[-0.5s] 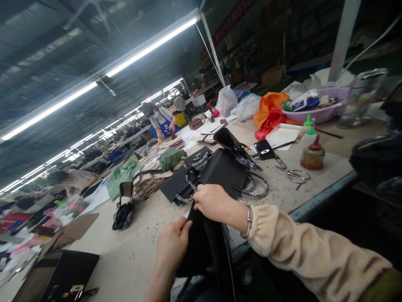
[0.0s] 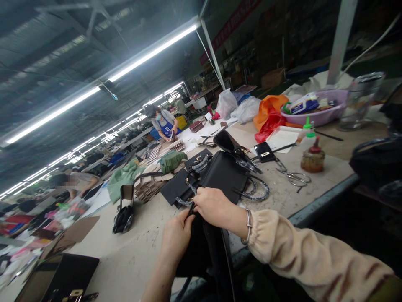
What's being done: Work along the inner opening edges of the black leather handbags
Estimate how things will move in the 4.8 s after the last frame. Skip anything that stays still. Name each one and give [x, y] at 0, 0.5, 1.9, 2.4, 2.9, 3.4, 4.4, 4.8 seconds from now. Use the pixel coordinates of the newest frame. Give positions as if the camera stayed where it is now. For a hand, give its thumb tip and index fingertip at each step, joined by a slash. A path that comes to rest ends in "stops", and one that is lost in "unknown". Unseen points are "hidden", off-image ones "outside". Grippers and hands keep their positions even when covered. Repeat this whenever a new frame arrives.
black leather handbag: [205, 252] [206, 249] [207, 256] [201, 267] [195, 270] [196, 252] [204, 247] [206, 248]
left hand: [191, 216]/[194, 215] [193, 215]/[196, 221] [175, 217]/[178, 225] [159, 246]/[159, 256] unknown
right hand: [196, 208]/[199, 206] [198, 206]/[200, 205] [252, 256]/[232, 224] [227, 230]/[220, 201] [215, 219]/[204, 190] [213, 215]/[204, 211] [210, 216]/[196, 202] [211, 218]/[196, 200]

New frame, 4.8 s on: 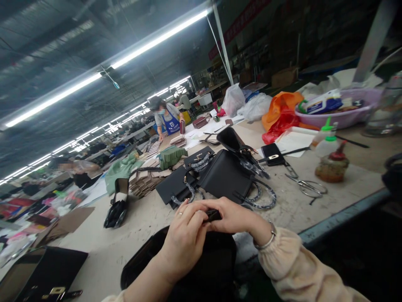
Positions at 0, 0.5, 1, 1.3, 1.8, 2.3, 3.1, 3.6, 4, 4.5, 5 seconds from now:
black leather handbag: [198, 270] [200, 268] [200, 266] [198, 264] [198, 264] [198, 264] [193, 267] [194, 270] [194, 271] [192, 276] [187, 274]
left hand: [204, 221]/[211, 219] [206, 219]/[214, 217] [209, 215]/[212, 216] [208, 214]/[211, 216] [206, 214]/[210, 216] [201, 222]/[200, 219] [197, 217]/[199, 223] [198, 218]/[198, 224] [197, 219]/[197, 225] [193, 226]/[193, 232] [184, 226]/[184, 233]
right hand: [207, 231]/[192, 206] [208, 228]/[192, 207] [211, 229]/[195, 207] [216, 224]/[204, 214] [213, 216]/[207, 217] [213, 214]/[215, 220] [207, 216]/[203, 215] [207, 217]/[206, 219] [208, 222]/[198, 214] [200, 223]/[199, 221] [200, 220]/[200, 220]

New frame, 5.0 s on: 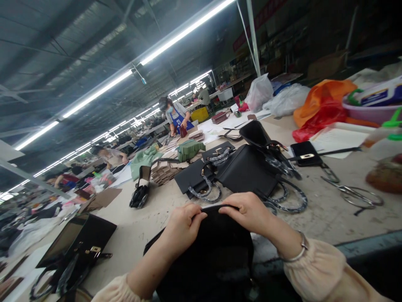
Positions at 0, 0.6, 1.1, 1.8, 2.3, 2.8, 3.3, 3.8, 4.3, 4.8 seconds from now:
black leather handbag: [206, 257] [206, 258] [207, 260] [207, 259] [216, 255] [212, 261] [212, 263] [214, 256] [210, 262] [210, 257]
left hand: [204, 213]/[204, 220] [203, 211]/[203, 220] [204, 212]/[202, 222] [193, 215]/[192, 223] [205, 209]/[201, 218] [204, 210]/[202, 219] [203, 211]/[201, 221] [203, 211]/[200, 221] [202, 211]/[200, 220] [191, 214]/[190, 219]
right hand: [221, 209]/[220, 210] [220, 209]/[222, 211] [213, 217]/[211, 208] [217, 210]/[220, 212] [230, 207]/[235, 211] [219, 214]/[219, 208] [212, 215]/[216, 212] [229, 210]/[236, 216] [217, 213]/[215, 210] [215, 208]/[213, 207]

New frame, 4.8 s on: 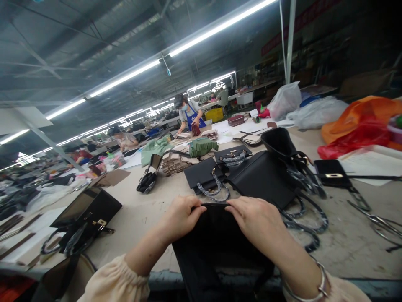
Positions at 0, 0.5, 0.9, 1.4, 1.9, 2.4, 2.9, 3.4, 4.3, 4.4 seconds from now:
black leather handbag: [220, 255] [220, 256] [217, 258] [217, 259] [226, 255] [223, 258] [225, 257] [238, 255] [234, 255] [234, 255]
left hand: [204, 208]/[202, 213] [203, 206]/[201, 212] [202, 208]/[200, 215] [203, 209]/[200, 218] [205, 208]/[204, 215] [208, 211]/[208, 219] [202, 218]/[200, 216] [210, 208]/[208, 214] [208, 217]/[211, 206] [203, 224]/[199, 191]
right hand: [230, 208]/[227, 206] [229, 208]/[228, 210] [224, 211]/[218, 206] [214, 209]/[220, 216] [245, 214]/[255, 222] [227, 212]/[227, 218] [225, 211]/[229, 213] [241, 215]/[246, 221] [220, 208]/[222, 213] [220, 208]/[223, 214]

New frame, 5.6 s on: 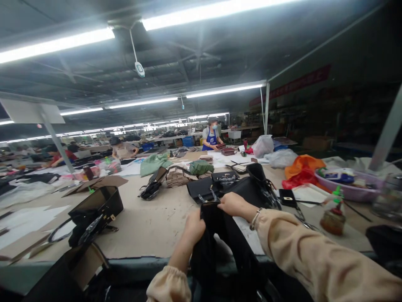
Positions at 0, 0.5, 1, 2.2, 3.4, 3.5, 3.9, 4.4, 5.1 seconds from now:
black leather handbag: [221, 245] [232, 245] [224, 233] [219, 237] stops
left hand: [203, 218]/[208, 217] [211, 217]/[216, 217] unknown
right hand: [220, 206]/[224, 208] [231, 206]/[233, 212] [223, 209]/[222, 201] [214, 203]/[214, 205] [210, 205]/[209, 205] [210, 206]/[209, 205] [208, 204]/[209, 205] [207, 204]/[208, 204] [214, 211]/[212, 210]

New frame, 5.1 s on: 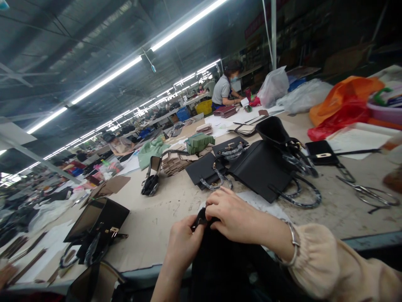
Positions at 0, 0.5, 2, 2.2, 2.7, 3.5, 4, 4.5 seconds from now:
black leather handbag: [229, 265] [228, 265] [229, 271] [229, 271] [225, 267] [226, 259] [226, 258] [229, 253]
left hand: [202, 223]/[205, 227] [200, 219]/[204, 226] [202, 223]/[205, 231] [203, 223]/[207, 224] [204, 217]/[207, 226] [204, 211]/[205, 224] [205, 213]/[207, 222] [207, 208]/[203, 219]
right hand: [214, 225]/[211, 223] [215, 220]/[206, 214] [206, 219]/[212, 222] [210, 220]/[214, 221] [209, 209]/[212, 212] [207, 205]/[211, 206] [207, 203]/[211, 204] [210, 200]/[211, 203]

